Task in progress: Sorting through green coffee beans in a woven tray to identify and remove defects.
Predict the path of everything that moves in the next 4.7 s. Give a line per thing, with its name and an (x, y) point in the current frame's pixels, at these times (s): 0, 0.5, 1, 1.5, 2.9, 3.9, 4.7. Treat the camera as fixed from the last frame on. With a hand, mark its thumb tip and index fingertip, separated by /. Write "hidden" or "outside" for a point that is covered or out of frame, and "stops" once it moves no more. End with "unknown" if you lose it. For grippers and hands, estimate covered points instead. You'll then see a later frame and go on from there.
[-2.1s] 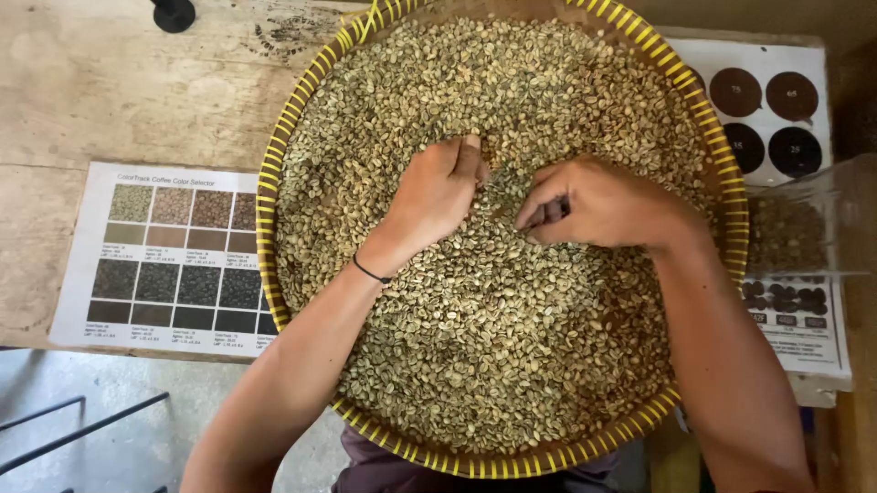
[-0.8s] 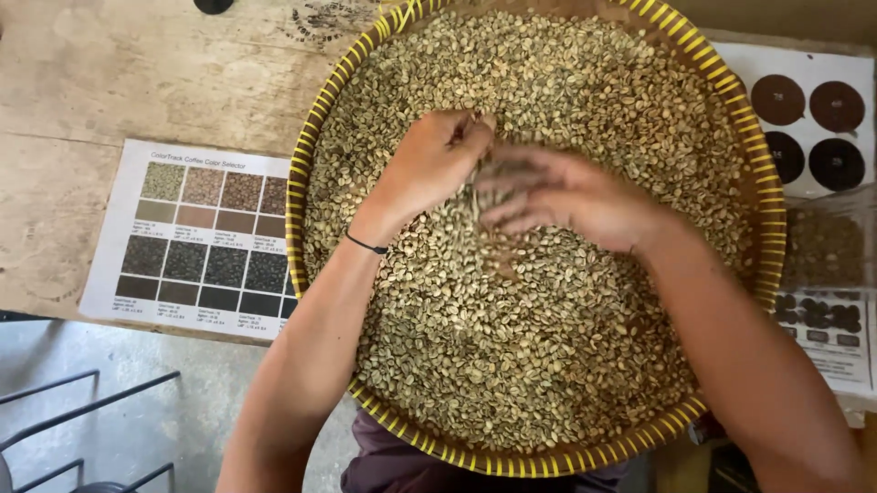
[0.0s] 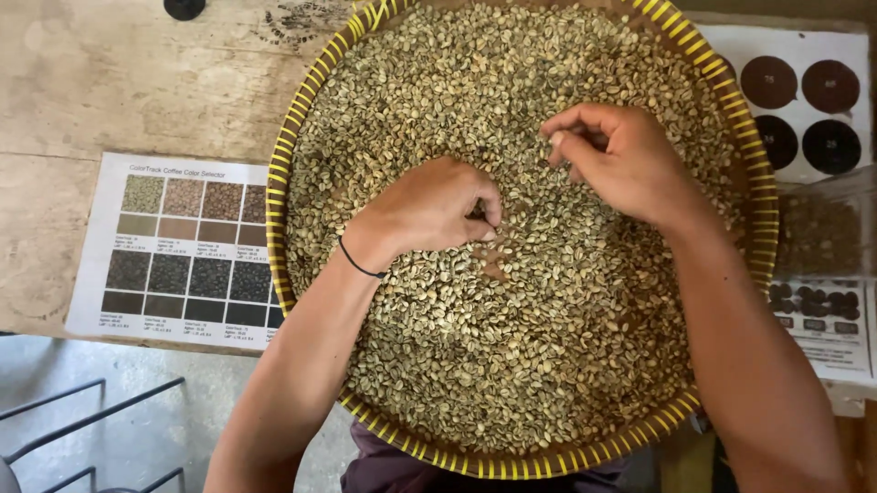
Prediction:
left hand: (489, 237)/(500, 231) (488, 215)/(483, 221) (500, 173)/(503, 179) (425, 110)/(448, 116) (733, 312)/(762, 213) (525, 287)/(526, 232) (457, 245)/(393, 179)
right hand: (564, 145)/(547, 139) (553, 245)/(546, 242) (586, 137)/(578, 133) (488, 212)/(476, 134) (613, 195)/(590, 219) outside (512, 191)/(563, 127)

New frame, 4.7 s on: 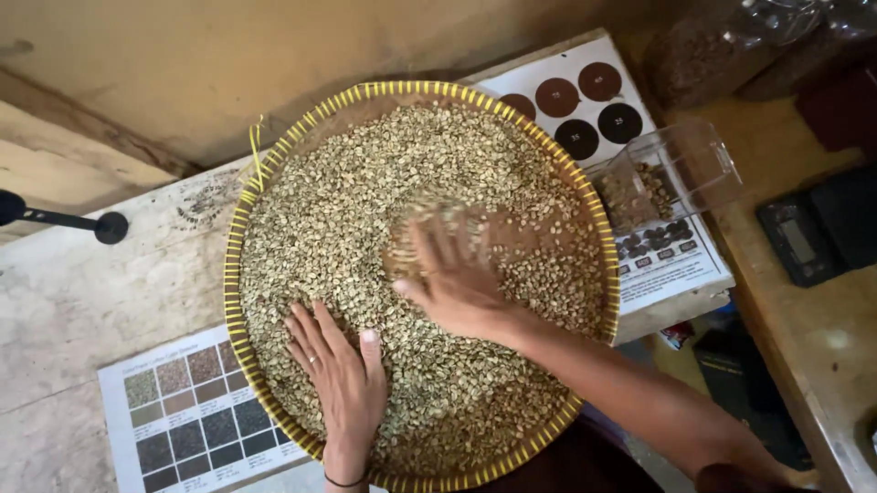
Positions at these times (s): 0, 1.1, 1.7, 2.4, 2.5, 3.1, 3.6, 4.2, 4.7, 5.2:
left hand: (370, 331)/(312, 301) (378, 330)/(319, 294) (376, 315)/(325, 283) (368, 316)/(325, 280) (366, 315)/(324, 280) (415, 324)/(385, 290) (414, 328)/(384, 287) (366, 336)/(332, 297) (369, 334)/(329, 296) (447, 309)/(408, 262)
right hand: (395, 273)/(412, 210) (461, 289)/(453, 252) (422, 249)/(423, 185) (410, 383)/(386, 332) (433, 366)/(406, 338) (478, 262)/(481, 223) (484, 401)/(464, 330) (402, 386)/(379, 324) (458, 293)/(442, 263) (483, 276)/(470, 254)

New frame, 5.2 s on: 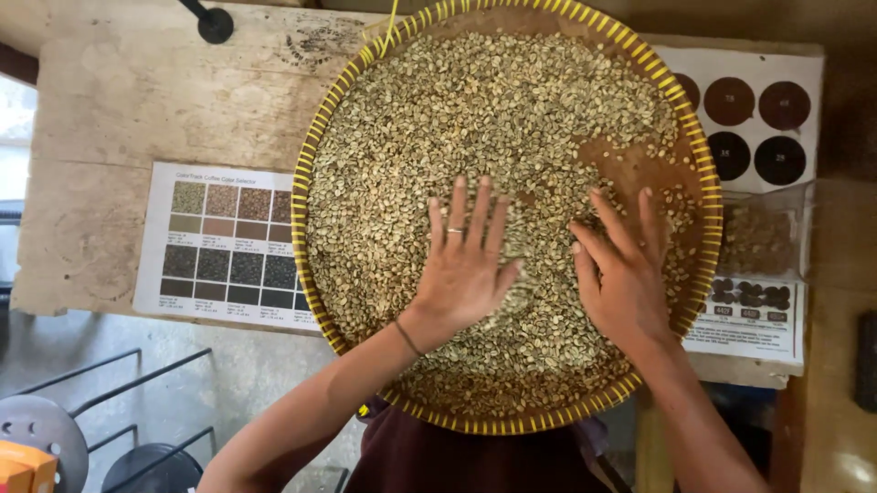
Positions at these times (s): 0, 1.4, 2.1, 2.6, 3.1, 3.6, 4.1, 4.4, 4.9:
left hand: (522, 261)/(505, 197) (470, 218)/(466, 219) (433, 187)/(429, 189) (436, 207)/(440, 204) (432, 230)/(445, 225) (437, 217)/(447, 216) (424, 206)/(433, 204) (403, 203)/(419, 206) (437, 232)/(440, 226)
right hand: (577, 246)/(572, 218) (508, 215)/(500, 209) (479, 213)/(476, 205) (486, 225)/(483, 222) (520, 204)/(517, 196) (488, 226)/(483, 219) (488, 232)/(483, 228) (493, 231)/(486, 229) (492, 234)/(499, 223)

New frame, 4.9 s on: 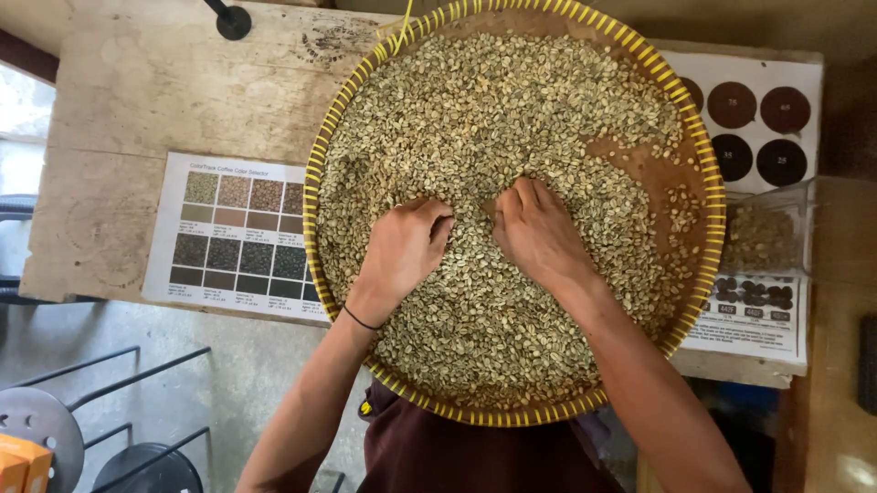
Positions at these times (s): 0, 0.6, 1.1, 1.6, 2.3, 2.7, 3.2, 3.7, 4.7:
left hand: (448, 227)/(451, 222) (461, 207)/(476, 221) (445, 192)/(454, 209) (439, 250)/(470, 246) (366, 248)/(388, 262) (378, 256)/(370, 256) (397, 246)/(399, 259) (626, 315)/(629, 256) (462, 270)/(428, 216)
right hand: (502, 231)/(509, 221) (510, 211)/(508, 213) (483, 241)/(465, 226) (319, 274)/(311, 227) (406, 195)/(398, 173) (480, 212)/(478, 160) (532, 252)/(524, 214) (588, 231)/(552, 215) outside

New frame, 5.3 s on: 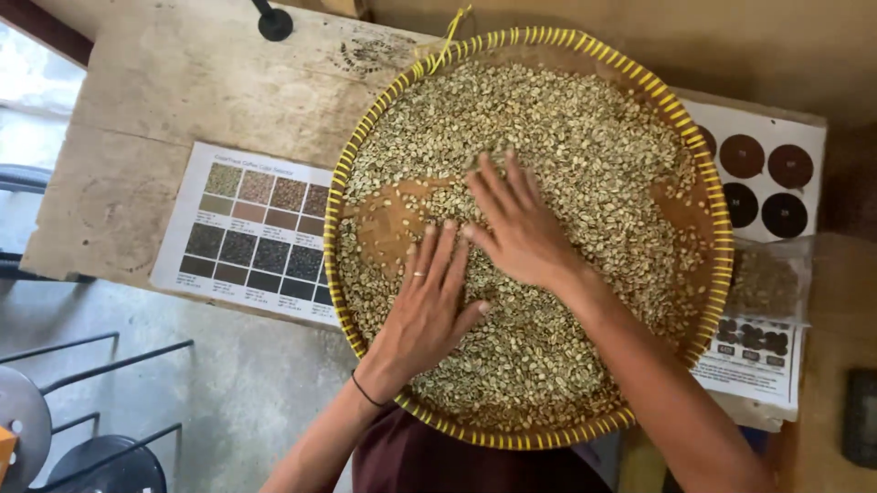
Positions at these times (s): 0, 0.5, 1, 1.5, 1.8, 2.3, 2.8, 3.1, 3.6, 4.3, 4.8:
left hand: (491, 303)/(462, 238) (475, 311)/(431, 249) (467, 229)/(460, 204) (439, 209)/(444, 193) (462, 216)/(464, 209) (467, 224)/(463, 220) (470, 225)/(462, 222) (485, 228)/(489, 211) (429, 245)/(432, 278) (359, 245)/(372, 260) (355, 245)/(369, 258)
right hand: (467, 226)/(469, 175) (499, 337)/(485, 285) (504, 199)/(498, 192) (495, 201)/(496, 191) (494, 208)/(502, 202) (512, 170)/(515, 165) (498, 163)/(497, 154) (500, 201)/(504, 196) (438, 198)/(426, 194) (393, 172)/(394, 172) (364, 173)/(361, 171)

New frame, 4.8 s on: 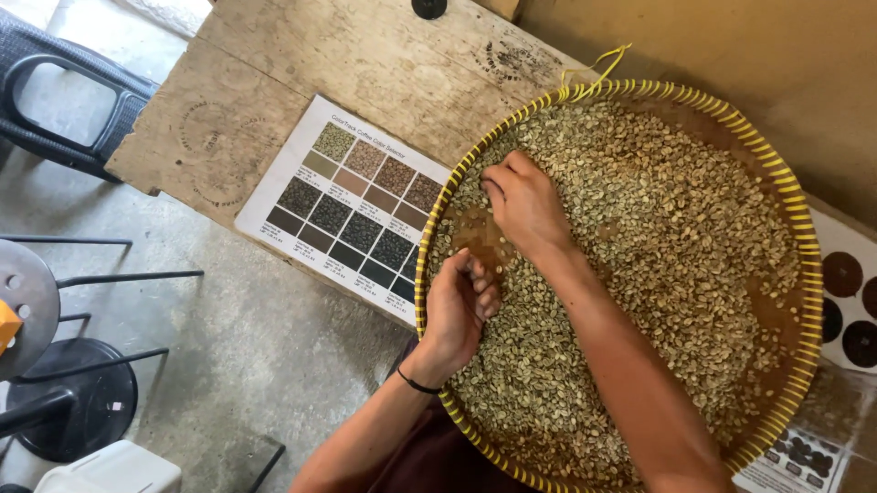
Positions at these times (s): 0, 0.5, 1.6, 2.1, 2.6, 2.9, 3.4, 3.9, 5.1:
pile of green coffee beans: (614, 290) (614, 290) (619, 296) (628, 296) (628, 296) (628, 296) (628, 296) (635, 302) (639, 298)
left hand: (464, 255)/(477, 272) (501, 266)/(525, 287) (495, 277)/(483, 276) (541, 281)/(544, 275) (545, 279)/(552, 273) (539, 289)/(556, 272) (541, 286)/(545, 280) (553, 281)/(539, 272) (508, 201)/(513, 229)
right hand: (486, 183)/(483, 180) (541, 297)/(514, 285) (609, 322)/(605, 282) (647, 313)/(630, 297) (604, 304)/(598, 294) (592, 303)/(588, 287) (611, 299)/(606, 286) (611, 351)/(601, 333) (561, 375)/(552, 323)

